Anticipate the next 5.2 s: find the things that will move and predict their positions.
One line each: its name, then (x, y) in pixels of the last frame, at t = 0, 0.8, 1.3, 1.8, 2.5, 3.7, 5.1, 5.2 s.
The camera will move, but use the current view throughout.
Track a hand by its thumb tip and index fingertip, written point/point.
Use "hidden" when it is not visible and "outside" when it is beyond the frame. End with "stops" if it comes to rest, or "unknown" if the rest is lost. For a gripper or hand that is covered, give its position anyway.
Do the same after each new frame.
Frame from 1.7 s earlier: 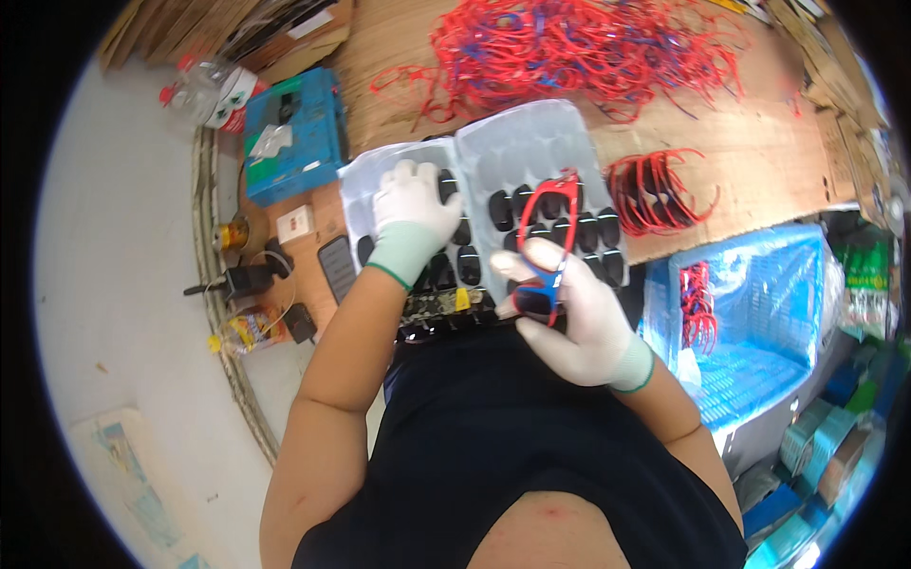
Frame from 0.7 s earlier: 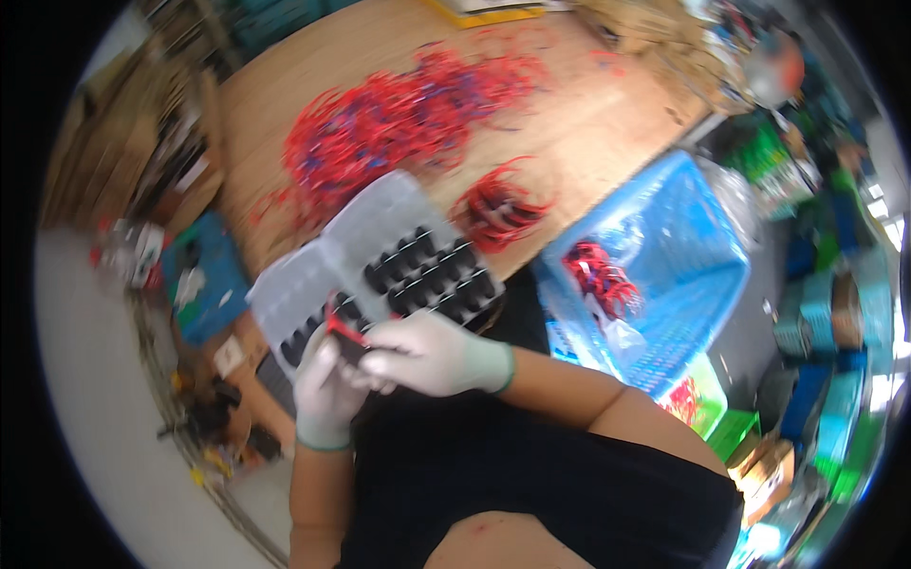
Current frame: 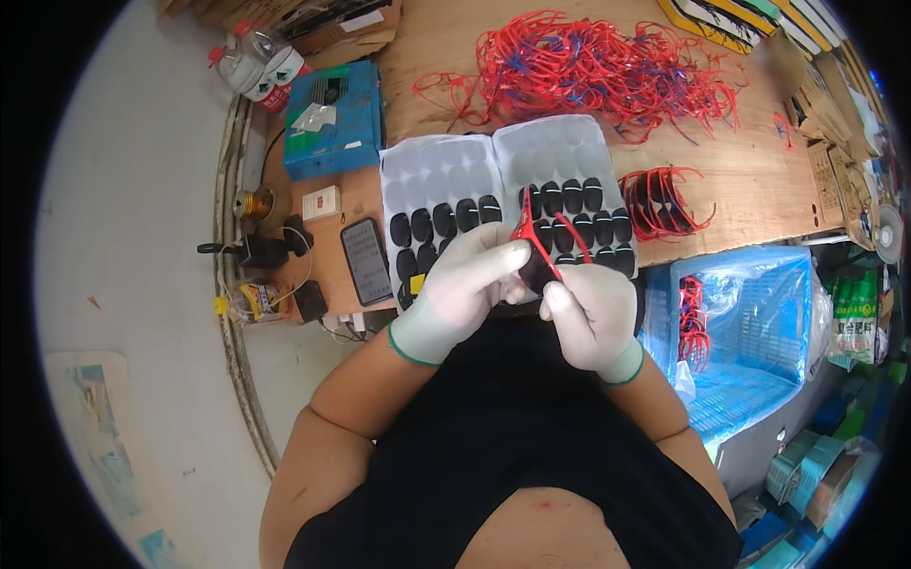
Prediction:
red and blue glasses frame: (545, 256) (542, 229) (553, 234) (701, 167) (684, 199) stops
red and blue glasses frame: hidden hidden hidden hidden (415, 105) (451, 244) (520, 290) (519, 290)
dark sunglass lens: (535, 266) (529, 220) (540, 230) (699, 161) hidden hidden hidden hidden
dark sunglass lens: (592, 193) (592, 193) (592, 193) (592, 193) (591, 191) (640, 177) (530, 297) (528, 297)
left hand: (520, 241)/(537, 255) (529, 243)/(535, 243) (536, 253)/(543, 255) (437, 48)/(432, 60) (415, 133)/(391, 75) (451, 264)/(459, 237) (505, 306)/(503, 333) (504, 306)/(502, 332)
right hand: (550, 289)/(543, 287) (541, 249)/(535, 258) (552, 263)/(551, 264) (698, 179)/(697, 184) (589, 210)/(594, 186) (646, 177)/(643, 169) (545, 290)/(529, 309) (544, 293)/(528, 310)

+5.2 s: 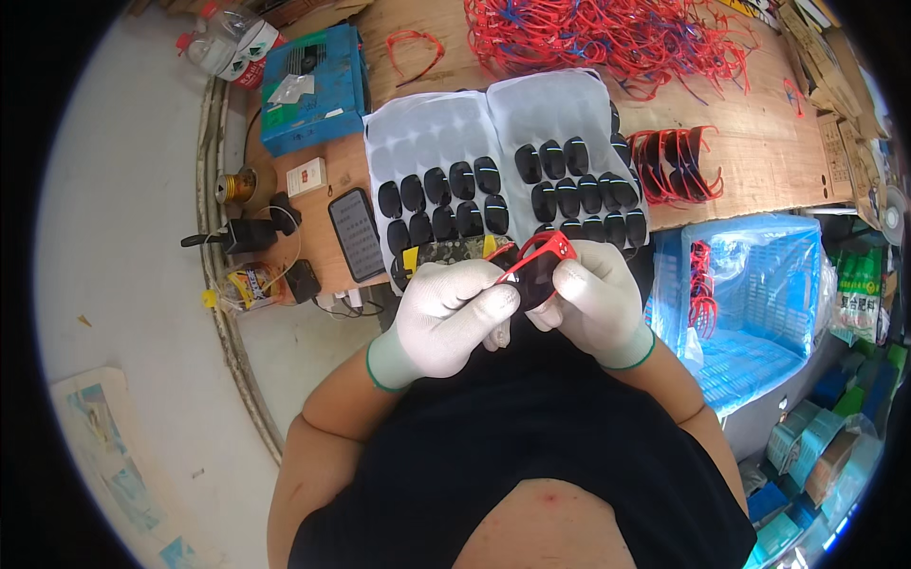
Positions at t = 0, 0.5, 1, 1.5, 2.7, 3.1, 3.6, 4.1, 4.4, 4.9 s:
red and blue glasses frame: (524, 267) (522, 256) (539, 242) (589, 226) (571, 225) (530, 236) (539, 243) (503, 224) (553, 188) (546, 194)
dark sunglass lens: (535, 280) (531, 256) (544, 240) (599, 239) hidden hidden hidden hidden hidden hidden
dark sunglass lens: (487, 175) (487, 175) (487, 175) (487, 175) (496, 240) (502, 250) (519, 252) (473, 231) (529, 195) (519, 193)
left hand: (507, 287)/(506, 315) (517, 285)/(530, 247) (529, 272)/(534, 235) (554, 270)/(576, 218) (496, 223)/(493, 202) (480, 237)/(516, 237) (502, 223)/(519, 230) (459, 207)/(472, 210) (506, 189)/(521, 189) (518, 218)/(529, 218)
right hand: (552, 271)/(535, 289) (535, 278)/(534, 298) (545, 261)/(538, 282) (579, 269)/(586, 278) (558, 277)/(557, 237) (536, 283)/(523, 285) (551, 270)/(545, 264) (502, 262)/(514, 254) (557, 219)/(567, 220) (552, 225)/(547, 239)

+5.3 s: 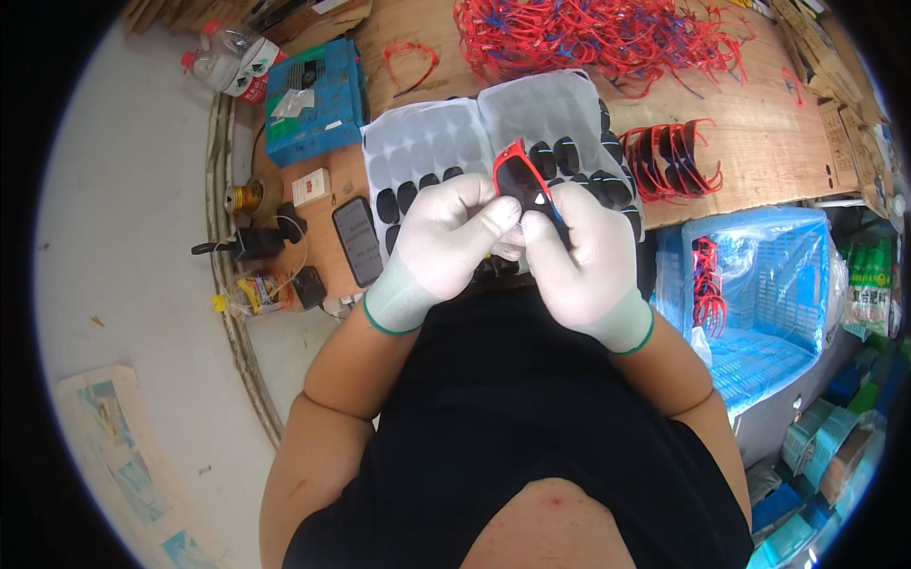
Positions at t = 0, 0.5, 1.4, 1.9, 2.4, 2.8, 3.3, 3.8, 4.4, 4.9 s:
red and blue glasses frame: (534, 192) (520, 216) (535, 222) (554, 207) (706, 140) (697, 167) (699, 154) stops
red and blue glasses frame: (410, 64) (410, 64) (410, 64) (410, 64) (410, 64) (424, 47) (415, 157) (400, 197) (493, 241) (494, 253)
dark sunglass lens: (521, 182) (520, 200) (525, 225) (552, 217) (705, 137) (691, 154) hidden hidden hidden hidden
dark sunglass lens: (567, 156) (567, 156) (567, 156) (567, 156) (567, 156) (567, 156) (567, 157) (565, 156) (519, 255) (513, 266)
left hand: (510, 205)/(520, 210) (505, 209)/(525, 208) (508, 227)/(514, 241) (539, 214)/(537, 229) (461, 65)/(451, 63) (412, 40)/(412, 42) (364, 162)/(383, 152) (403, 216)/(392, 161) (499, 277)/(497, 272) (493, 285)/(498, 288)
right hand: (532, 218)/(540, 218) (541, 222)/(514, 232) (533, 251)/(553, 250) (549, 249)/(572, 250) (696, 154)/(700, 163) (699, 152)/(696, 153) (572, 163)/(580, 153) (569, 158)/(575, 144) (533, 239)/(529, 220) (529, 244)/(516, 272)

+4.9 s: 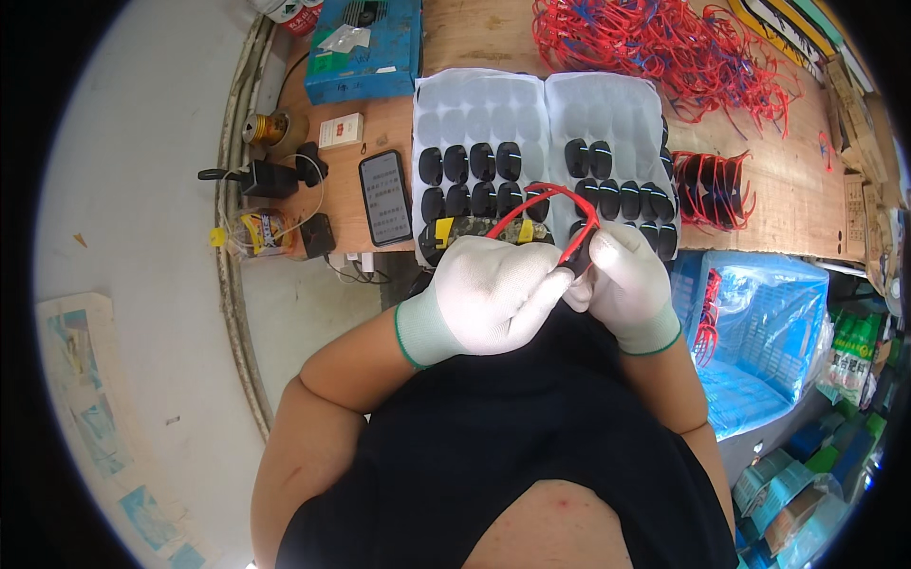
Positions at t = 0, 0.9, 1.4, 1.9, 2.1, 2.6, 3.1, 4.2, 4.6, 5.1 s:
red and blue glasses frame: (562, 239) (617, 238) (625, 228) (556, 253) (612, 191) (622, 213) (596, 210) (607, 210) (611, 220) (595, 222)
dark sunglass lens: (578, 256) (623, 261) (634, 253) (578, 276) (615, 229) (622, 258) hidden hidden hidden hidden
dark sunglass lens: (508, 161) (508, 161) (508, 161) (506, 159) (505, 158) (558, 196) (586, 217) (598, 222) (598, 216) (576, 231)
left hand: (557, 271)/(558, 275) (601, 293)/(624, 242) (599, 284)/(623, 227) (527, 170)/(525, 169) (509, 157)/(479, 146) (552, 185)/(547, 171) (571, 188)/(592, 198) (593, 212)/(592, 217) (589, 236)/(591, 239) (578, 229)/(593, 215)
right hand: (594, 237)/(574, 263) (619, 272)/(613, 294) (626, 260)/(607, 273) (606, 288)/(604, 280) (621, 263)/(609, 216) (608, 259)/(610, 218) (601, 242)/(581, 248) (606, 244)/(601, 243) (605, 244)/(609, 252) (601, 259)/(611, 258)

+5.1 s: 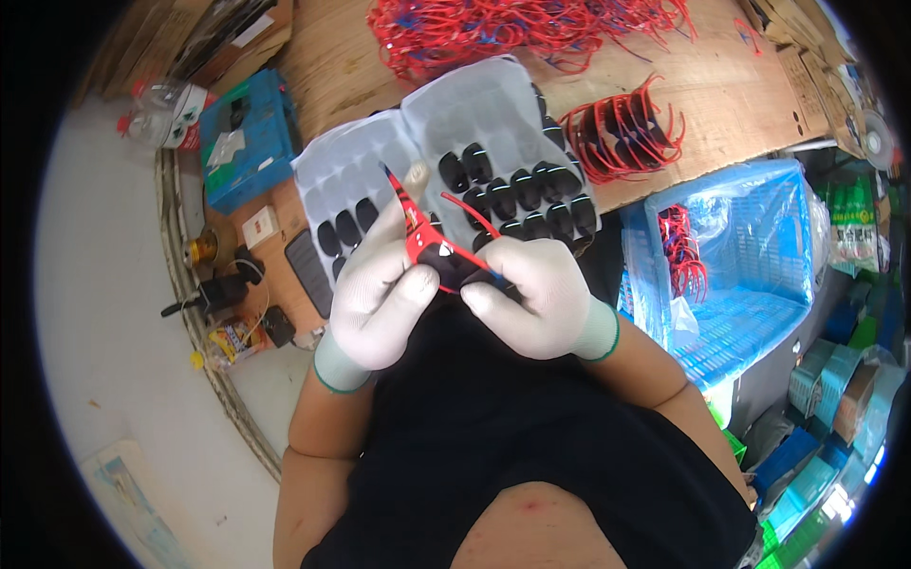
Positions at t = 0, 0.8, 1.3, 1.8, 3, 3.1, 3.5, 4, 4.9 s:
red and blue glasses frame: (453, 256) (640, 125) (632, 121) (617, 105) hidden hidden hidden hidden hidden
dark sunglass lens: (448, 266) (632, 115) hidden hidden hidden hidden hidden hidden hidden
stack of assembled red sunglasses: (616, 135) (604, 145) (604, 132) (595, 117) (610, 128) stops
tangled pile of red glasses frames: (505, 28) (505, 28) (505, 28) (505, 28) (503, 22) (504, 23) (453, 26) (438, 30) (448, 28)
left hand: (431, 275)/(452, 248) (456, 217)/(473, 212) (622, 198)/(616, 134) (639, 188)/(603, 109) (381, 11)/(398, 27) (380, 7)/(396, 22) (321, 33)/(345, 43) (297, 60)/(316, 83) (361, 291)/(364, 273)
right hand: (475, 289)/(489, 281) (637, 117)/(636, 122) (629, 113)/(625, 120) (614, 102)/(614, 116) (594, 6)/outside (593, 11)/(620, 1) (540, 16)/outside (556, 13)/outside (483, 180)/(467, 167)

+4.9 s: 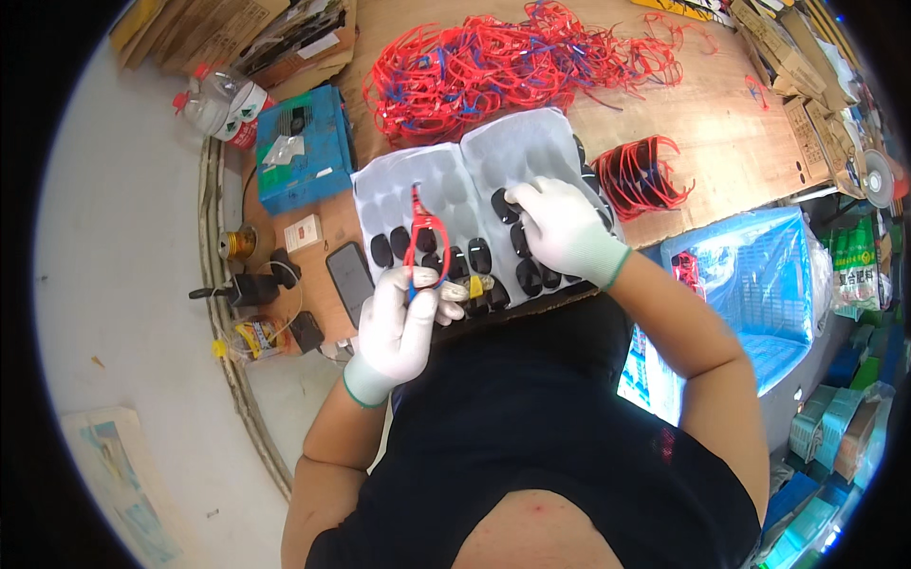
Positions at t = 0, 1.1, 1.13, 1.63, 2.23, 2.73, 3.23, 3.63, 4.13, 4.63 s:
red and blue glasses frame: (424, 256) (485, 310) (487, 311) (474, 297) (470, 303) (485, 314) (470, 322) (476, 311) (466, 299) (480, 268)
dark sunglass lens: (524, 199) (489, 325) (490, 325) (477, 299) (473, 311) (489, 326) (479, 333) (477, 316) (467, 302) (498, 296)
left hand: (424, 293)/(428, 278) (465, 341)/(481, 347) (465, 341)/(481, 349) (460, 319)/(479, 305) (450, 322)/(477, 322) (463, 338)/(492, 319) (468, 354)/(480, 322) (469, 342)/(478, 298) (462, 329)/(473, 291) (433, 235)/(408, 219)
right hand: (530, 214)/(518, 201) (516, 306)/(492, 318) (517, 307)/(492, 319) (489, 311)/(490, 319) (494, 301)/(489, 321) (506, 307)/(491, 317) (484, 328)/(484, 336) (496, 331)/(494, 338) (479, 323)/(491, 302) (518, 316)/(488, 279)

